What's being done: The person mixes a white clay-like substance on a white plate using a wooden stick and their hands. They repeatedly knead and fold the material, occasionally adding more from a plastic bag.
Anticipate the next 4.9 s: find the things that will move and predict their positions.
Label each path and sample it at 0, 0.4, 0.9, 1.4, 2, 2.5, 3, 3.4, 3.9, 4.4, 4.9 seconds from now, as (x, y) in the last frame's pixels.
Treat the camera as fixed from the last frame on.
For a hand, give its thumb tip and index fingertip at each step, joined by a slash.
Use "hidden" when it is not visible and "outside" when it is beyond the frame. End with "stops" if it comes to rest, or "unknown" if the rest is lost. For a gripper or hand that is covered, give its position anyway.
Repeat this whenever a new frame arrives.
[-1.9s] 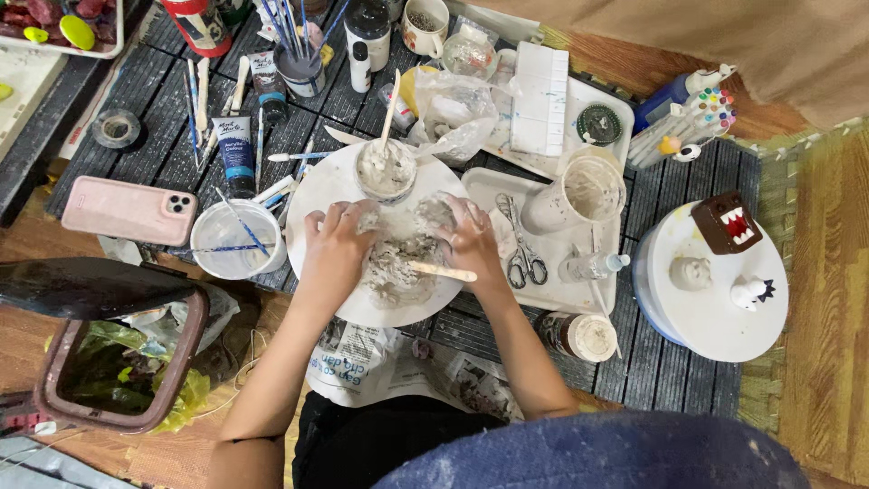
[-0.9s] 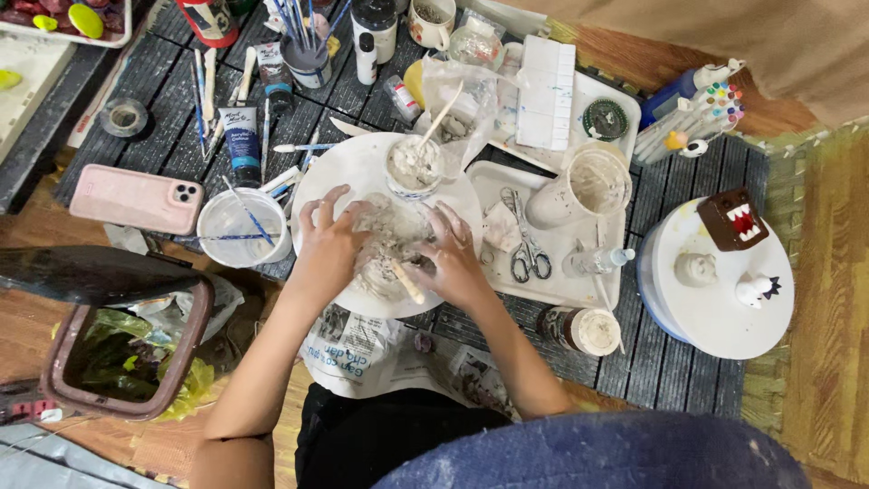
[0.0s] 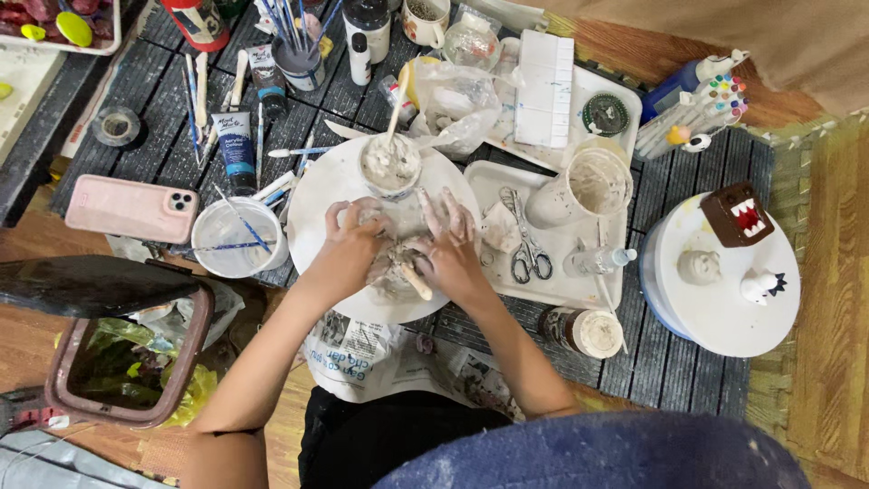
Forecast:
grey-white clay mass: (396, 258) (393, 257) (396, 254) (407, 242) (406, 247) (414, 257) stops
clear plastic bag of clay: (452, 107) (452, 107) (452, 107) (452, 107) (452, 107) (452, 107) (452, 107) (458, 101) (496, 91) (520, 110) (541, 166)
left hand: (380, 267)/(386, 247) (376, 267)/(383, 248) (371, 297)/(366, 244) (402, 288)/(392, 257) (388, 282)/(375, 249) (365, 294)/(352, 257) (357, 276)/(346, 234) (428, 59)/(408, 7) (485, 50)/(483, 11) outside (493, 61)/(480, 5)
right hand: (411, 258)/(413, 247) (421, 261)/(419, 251) (449, 272)/(435, 228) (430, 268)/(434, 255) (443, 238)/(443, 208) (440, 251)/(431, 221) (457, 231)/(453, 202) (479, 107)/(487, 80) (512, 118)/(529, 97) (657, 137)/(625, 104) (765, 120)/(733, 106)

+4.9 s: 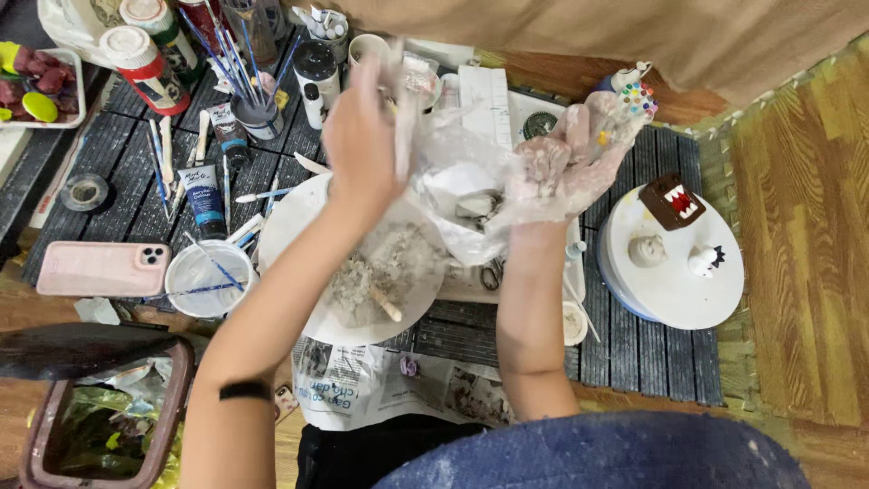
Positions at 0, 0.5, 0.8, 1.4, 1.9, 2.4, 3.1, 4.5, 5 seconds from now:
grey-white clay mass: (376, 278) (376, 278) (376, 278) (376, 278) (376, 278) (376, 278) (376, 278) (344, 268) (346, 284)
clear plastic bag of clay: (464, 187) (446, 234) (420, 210) (422, 194) (415, 178) (399, 151) (420, 49) (398, 146) (398, 146)
left hand: (409, 105)/(388, 62) (452, 368)/(336, 271) (464, 296)/(435, 221) (414, 250)/(397, 191) (405, 240)/(347, 169) (393, 215)/(349, 154) (401, 96)/(388, 24) (351, 245)/(346, 217) (352, 312)/(357, 280)
right hand: (637, 125)/(606, 117) (620, 139)/(594, 140) (611, 118)/(582, 131) (437, 231)/(425, 200) (423, 208)/(395, 183) (462, 205)/(455, 160) (456, 230)/(457, 206) (370, 232)/(364, 221) (388, 259)/(387, 240)

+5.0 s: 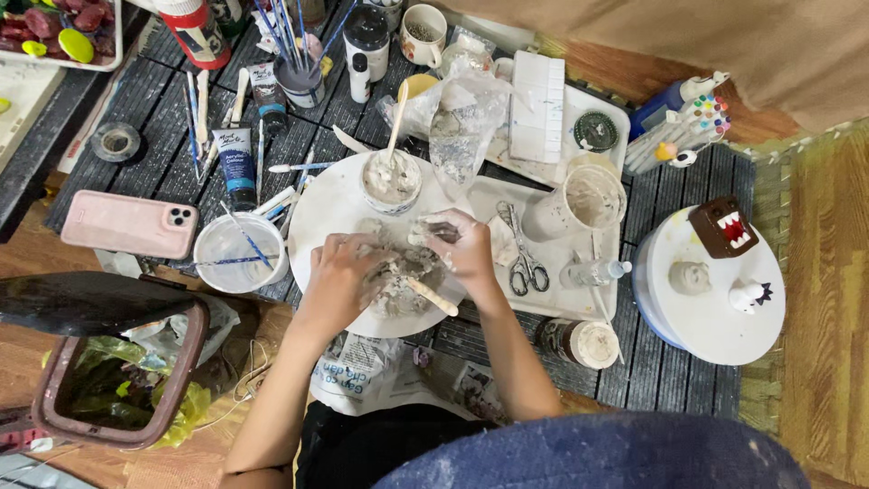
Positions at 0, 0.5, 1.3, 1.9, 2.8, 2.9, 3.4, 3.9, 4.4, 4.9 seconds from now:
grey-white clay mass: (398, 269) (395, 271) (386, 281) (380, 284) (389, 273) (390, 273) (399, 265) (403, 261) (390, 271) (388, 272)
left hand: (383, 289)/(393, 257) (371, 285)/(375, 256) (382, 269)/(384, 246) (381, 261)/(381, 243) (385, 293)/(390, 266) (385, 287)/(389, 265) (402, 274)/(394, 246) (390, 271)/(396, 247) (386, 293)/(385, 268) (378, 277)/(381, 254)
right hand: (422, 238)/(424, 219) (410, 237)/(422, 211) (415, 260)/(409, 231) (411, 252)/(403, 236) (446, 249)/(436, 232) (458, 246)/(444, 227) (435, 245)/(422, 224) (427, 252)/(419, 231) (414, 265)/(410, 250) (422, 260)/(423, 223)

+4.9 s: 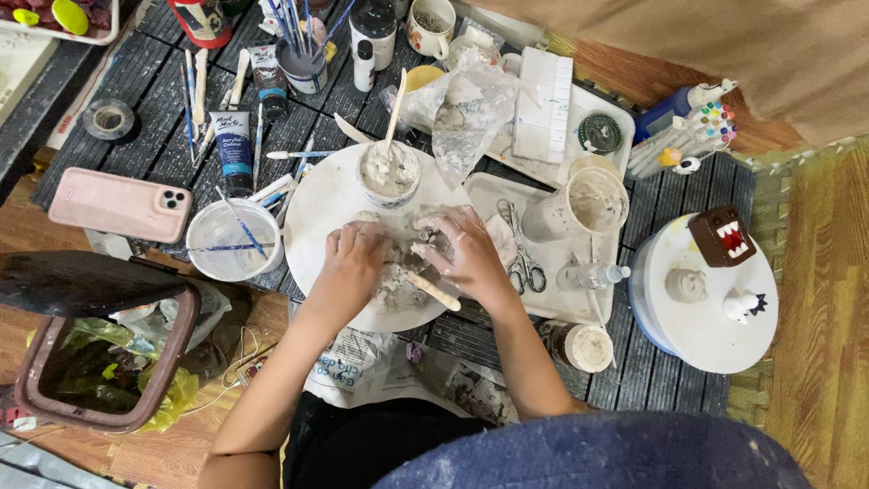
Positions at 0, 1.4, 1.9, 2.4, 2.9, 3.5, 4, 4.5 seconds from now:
left hand: (379, 265)/(383, 242) (388, 263)/(398, 233) (402, 271)/(395, 238) (368, 263)/(360, 244) (370, 275)/(360, 251) (368, 275)/(369, 251) (372, 266)/(373, 245) (368, 268)/(365, 238)
right hand: (425, 250)/(428, 214) (420, 250)/(415, 228) (420, 245)/(409, 232) (432, 245)/(431, 215) (414, 237)/(410, 214) (418, 240)/(420, 219) (436, 236)/(433, 221) (420, 247)/(427, 216)

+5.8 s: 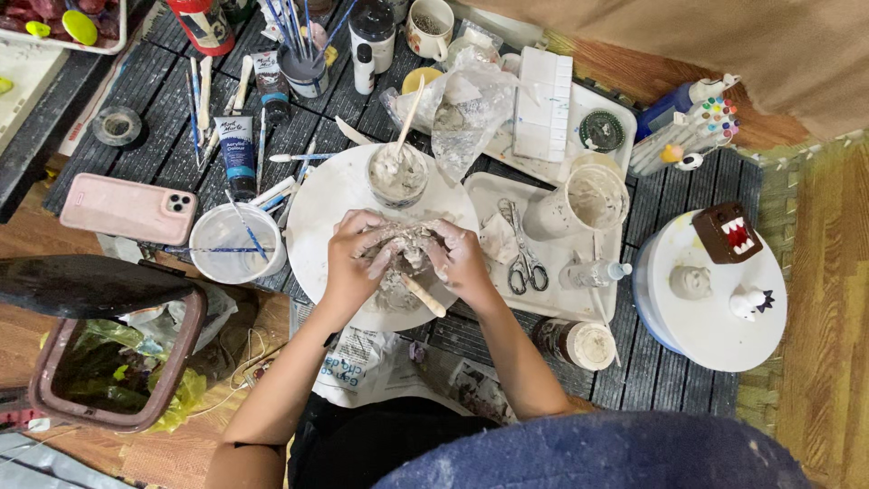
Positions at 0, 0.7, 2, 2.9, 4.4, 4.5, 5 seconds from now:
grey-white clay mass: (405, 251) (394, 258) (388, 254) (387, 256) (380, 257) stops
left hand: (394, 250)/(397, 233) (370, 267)/(371, 237) (346, 270)/(343, 247) (343, 255)/(350, 230) (344, 264)/(348, 257) (340, 274)/(347, 260) (334, 275)/(336, 262)
right hand: (427, 241)/(417, 228) (431, 237)/(421, 209) (436, 256)/(431, 225) (427, 253)/(419, 234) (408, 239)/(398, 237) (415, 246)/(403, 226) (427, 261)/(415, 235)

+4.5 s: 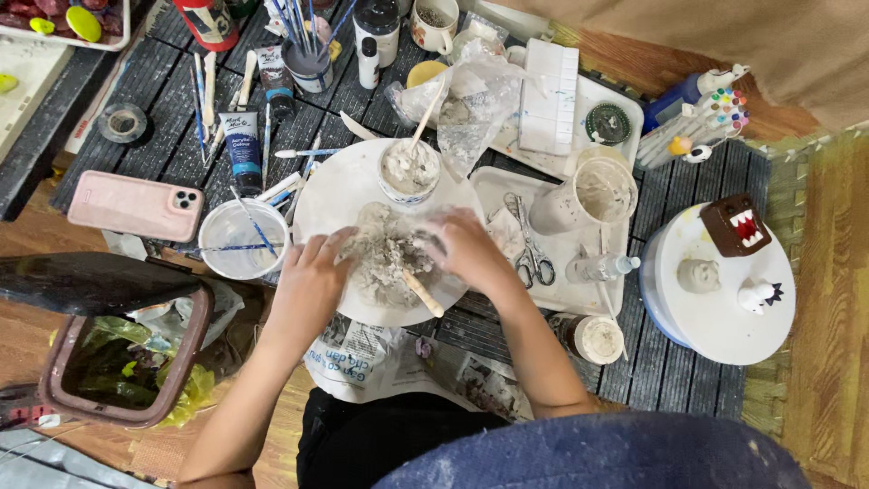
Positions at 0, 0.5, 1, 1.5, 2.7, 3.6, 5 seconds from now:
grey-white clay mass: (387, 255) (383, 255) (401, 249) (404, 251) (406, 257) (401, 258) (399, 254)
left hand: (344, 274)/(351, 259) (338, 274)/(340, 261) (355, 237)/(347, 202) (359, 242)/(347, 211) (358, 234)/(349, 206) (350, 228)/(335, 196) (368, 238)/(361, 208)
right hand: (419, 245)/(407, 224) (432, 260)/(419, 234) (459, 114)/(451, 104) (451, 124)/(456, 106) (448, 126)/(449, 123) (452, 131)/(450, 122) (465, 180)/(460, 162)

